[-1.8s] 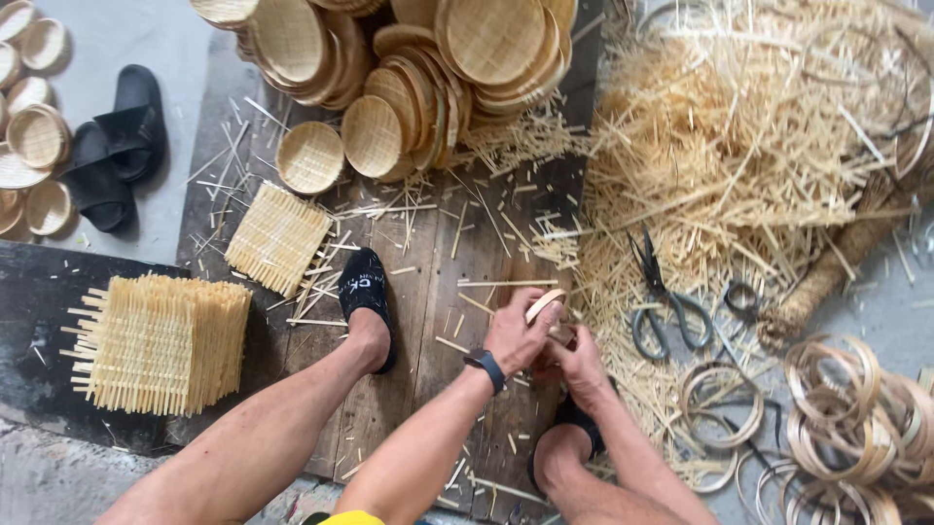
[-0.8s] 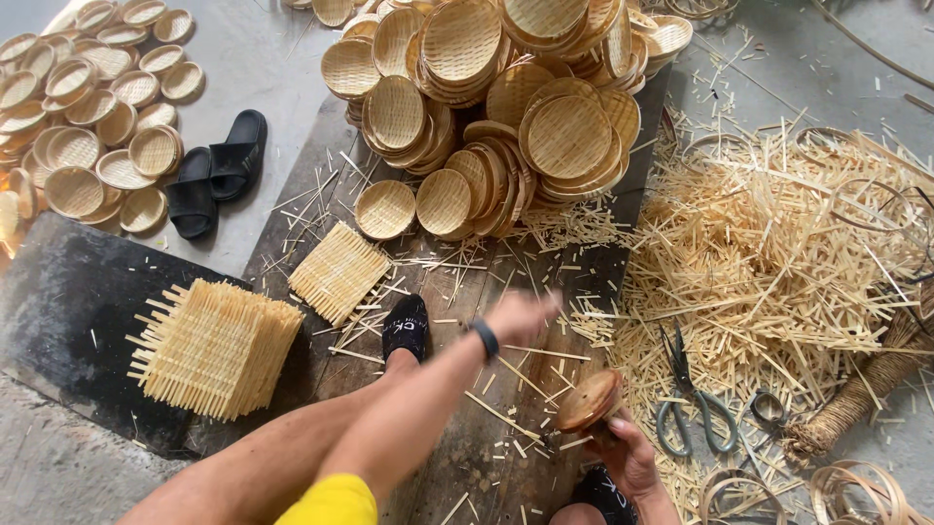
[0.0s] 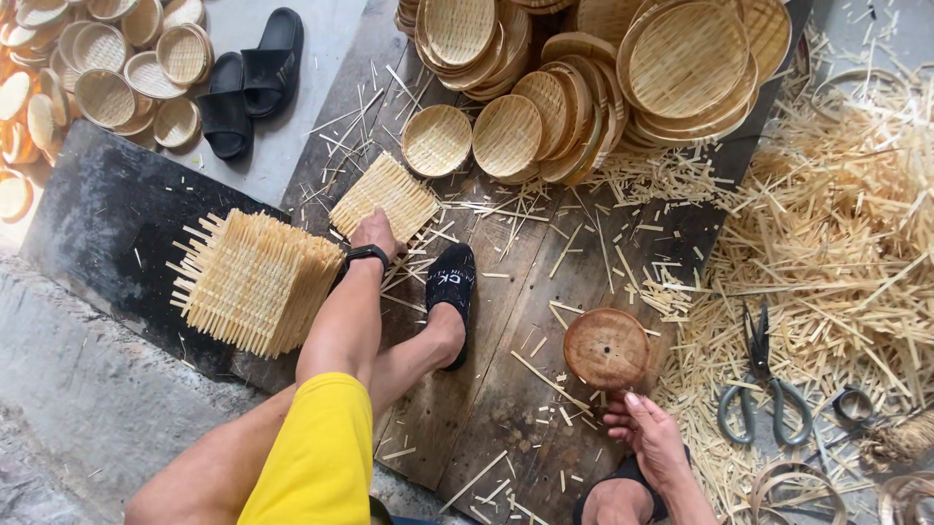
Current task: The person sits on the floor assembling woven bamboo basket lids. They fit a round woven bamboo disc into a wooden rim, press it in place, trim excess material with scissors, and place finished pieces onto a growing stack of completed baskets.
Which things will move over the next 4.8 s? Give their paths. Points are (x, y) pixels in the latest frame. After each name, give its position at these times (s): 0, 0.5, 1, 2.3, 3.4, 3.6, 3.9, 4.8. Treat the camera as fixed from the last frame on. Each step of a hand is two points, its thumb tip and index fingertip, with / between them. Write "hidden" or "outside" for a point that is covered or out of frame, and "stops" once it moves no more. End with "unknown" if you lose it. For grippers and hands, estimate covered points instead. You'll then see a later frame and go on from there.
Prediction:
woven bamboo mat: (385, 201) (390, 208) (414, 260) (598, 300) (617, 393) (622, 385) stops
bamboo rim ring: hidden hidden hidden hidden hidden outside outside (684, 456)
left hand: (404, 240)/(380, 211) (355, 170)/(357, 167) (444, 295)/(399, 232) (537, 335)/(569, 324) (542, 354)/(529, 329) (537, 344)/(506, 302) (533, 301)/(505, 267) (671, 306)/(678, 371)
right hand: (630, 393)/(614, 389) (664, 385)/(646, 377) (666, 392)/(649, 384) (689, 380)/(658, 369) (734, 457)/(753, 464) outside outside (689, 381)/(708, 368)

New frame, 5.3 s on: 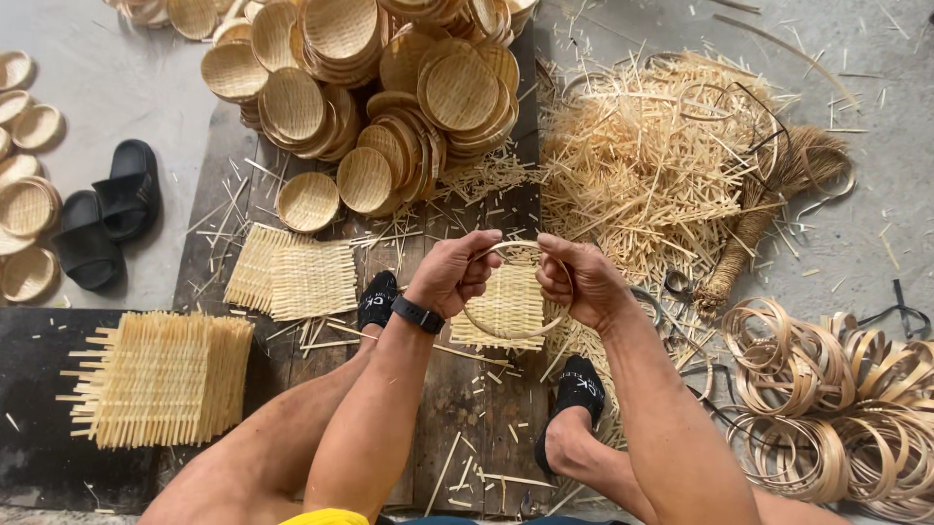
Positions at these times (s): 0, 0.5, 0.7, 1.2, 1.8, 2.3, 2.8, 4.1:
bamboo rim ring: (515, 293) (505, 288) (505, 317) (496, 317) (498, 311) (503, 309) (513, 312) (504, 312)
left hand: (486, 234)/(483, 251) (466, 256)/(466, 265) (472, 293)/(469, 289) (466, 303)/(461, 296) (469, 300)/(463, 293) (470, 298)/(467, 294) (518, 276)/(517, 274) (513, 279)/(511, 270)
right hand: (549, 239)/(557, 263) (547, 280)/(545, 275) (535, 301)/(537, 298) (525, 311)/(530, 306) (526, 305)/(534, 300) (528, 305)/(533, 300) (504, 334)/(496, 349) (598, 251)/(605, 267)

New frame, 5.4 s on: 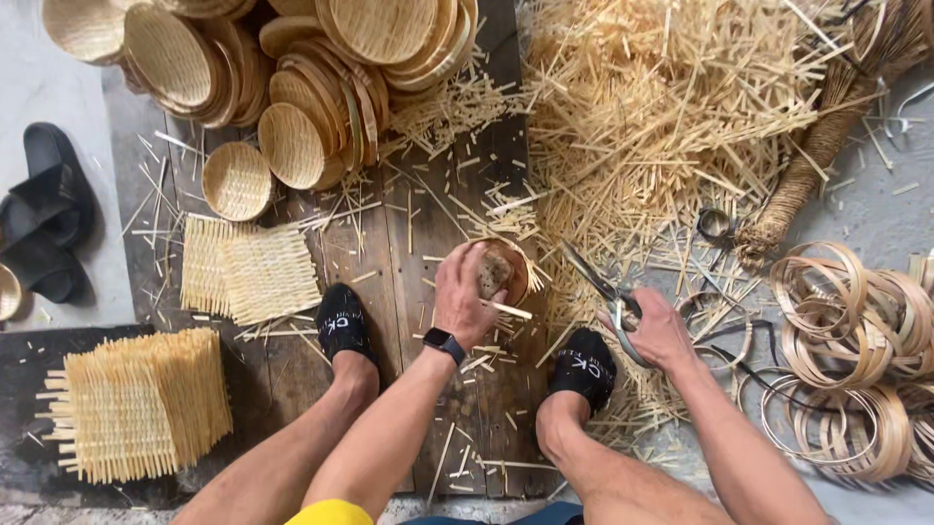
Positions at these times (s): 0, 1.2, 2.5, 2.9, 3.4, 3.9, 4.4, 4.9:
round wooden mold with handle: (498, 273) (501, 278) (492, 278) (491, 278) (494, 273) (494, 273) (496, 277) (506, 293)
woven bamboo mat: (504, 262) (499, 267) (490, 266) (490, 263) (495, 265) (495, 265) (498, 270) (502, 315)
large metal scissors: (610, 299) (573, 275) (578, 272) (574, 270) (564, 264) (579, 270) (585, 258) (631, 241)
left hand: (498, 296)/(493, 247) (519, 302)/(503, 255) (486, 305)/(507, 264) (509, 303)/(486, 258) (505, 302)/(481, 251) (496, 297)/(494, 248) (494, 302)/(494, 253) (489, 243)/(483, 233)
right hand: (595, 317)/(627, 299) (591, 283)/(600, 267) (589, 281)/(603, 264) (589, 278)/(605, 265) (581, 277)/(604, 260) (598, 272)/(607, 264) (609, 270)/(622, 275) (551, 267)/(556, 252)

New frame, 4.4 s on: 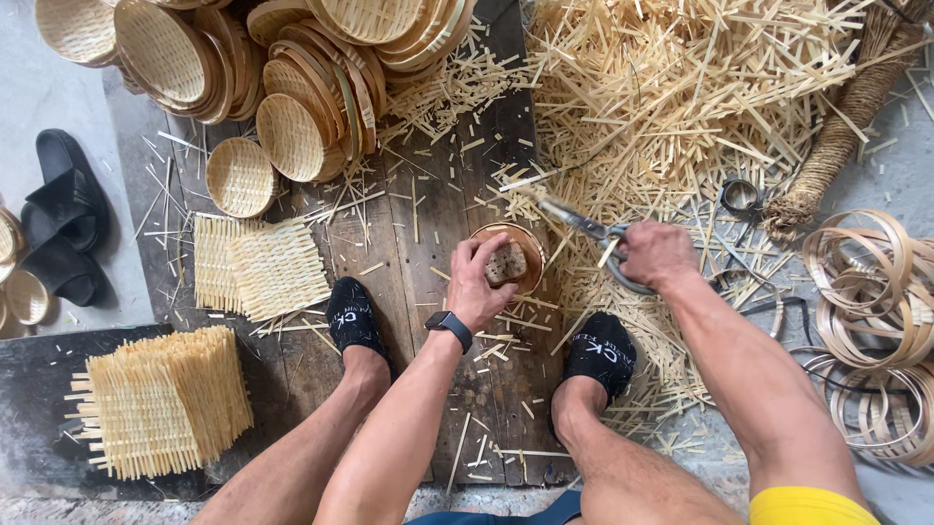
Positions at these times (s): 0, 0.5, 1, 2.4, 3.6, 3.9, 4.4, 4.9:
round wooden mold with handle: (506, 261) (518, 277) (518, 277) (528, 284) (538, 280) (520, 269) (498, 262) (480, 254)
woven bamboo mat: (506, 254) (511, 302) (511, 302) (502, 262) outside outside hidden hidden
woven bamboo mat: (282, 270) (282, 270) (282, 270) (282, 270) (282, 270) (282, 270) (282, 270) (251, 236)
bamboo rim ring: hidden (520, 252) (528, 273) (513, 239) hidden hidden hidden hidden
large metal scissors: (601, 236) (654, 220) stops
left hand: (507, 287)/(504, 236) (499, 226)/(493, 215) (505, 240)/(507, 236) (497, 259)/(496, 259) (229, 22)/(260, 31) (499, 224)/(508, 246) (362, 226)/(313, 204) (299, 237)/(294, 245)
right hand: (628, 248)/(642, 253) (566, 247)/(570, 231) (551, 258)/(548, 261) (528, 262)/(549, 249) (570, 269)/(571, 239) (565, 259)/(557, 224) (543, 251)/(540, 232) (530, 255)/(528, 234)

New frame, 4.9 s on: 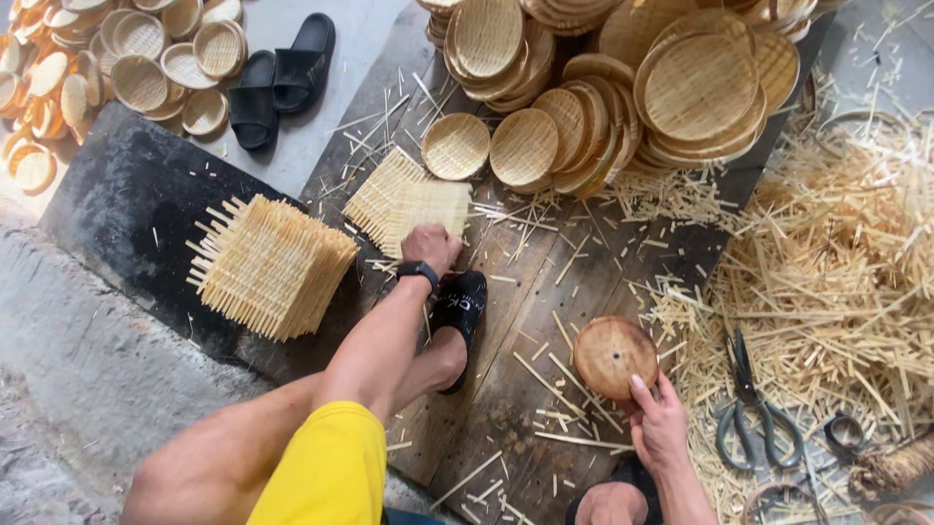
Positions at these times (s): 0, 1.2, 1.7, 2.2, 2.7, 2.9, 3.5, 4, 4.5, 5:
woven bamboo mat: (430, 213) (617, 382) (625, 390) stops
bamboo rim ring: hidden hidden outside (731, 521) (690, 495) (699, 361) (652, 401) (611, 375) stops
left hand: (454, 235)/(443, 237) (568, 358)/(559, 330) (542, 338)/(516, 296) (736, 362)/(719, 416) (672, 318)/(649, 391) (635, 281)/(657, 313) (650, 321)/(632, 335) (579, 344)/(576, 336) (577, 344)/(574, 332) (579, 350)/(575, 341)
right hand: (634, 380)/(637, 360) (625, 391)/(640, 384) outside (743, 464)/(752, 456) (683, 410)/(693, 407) (795, 377)/(753, 379) (727, 375)/(722, 419) (651, 383)/(661, 380) stops

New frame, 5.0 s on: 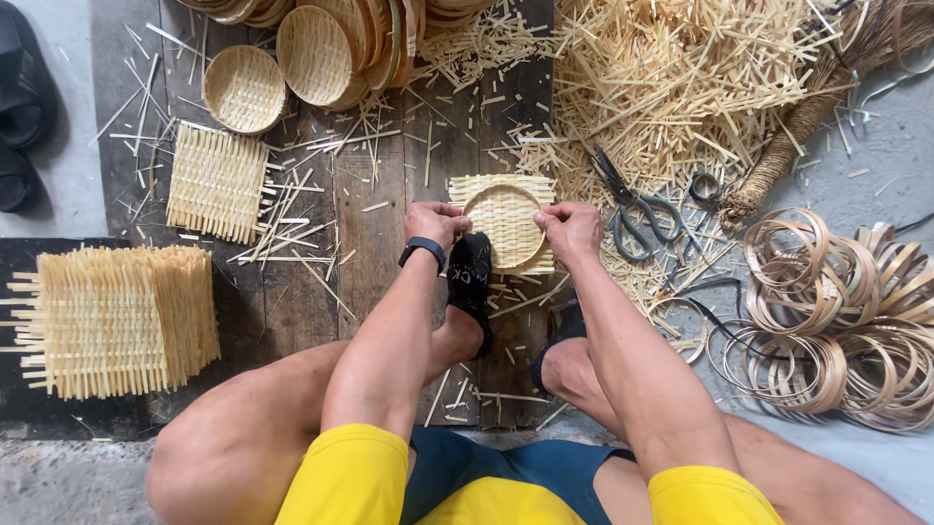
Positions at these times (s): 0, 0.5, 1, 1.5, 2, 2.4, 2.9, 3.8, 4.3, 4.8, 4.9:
woven bamboo mat: (504, 223) (502, 222) (516, 223) (517, 225) (511, 225) (530, 230) (513, 216) (522, 203) (529, 207) stops
large metal scissors: (635, 209) (635, 209) (635, 209) (635, 209) (635, 209) (635, 209) (629, 207) (594, 254) (601, 265) (636, 251) (599, 252)
left hand: (468, 217)/(461, 212) (468, 222)/(460, 215) (516, 184)/(516, 184) (516, 185)/(508, 192) (518, 188)/(508, 203) (522, 215)/(517, 200) (522, 258)/(481, 209) (522, 248)/(503, 209) (528, 248)/(503, 204) (528, 250)/(508, 204) (533, 253)/(510, 208)
right hand: (535, 213)/(543, 206) (537, 212)/(544, 207) (502, 263)/(501, 284) (497, 262)/(499, 275) (529, 201)/(538, 224) (695, 170)/(721, 170) (621, 239)/(644, 207) (570, 268)/(576, 288) (578, 276)/(592, 288) (622, 261)/(640, 263) (597, 273)/(627, 264)

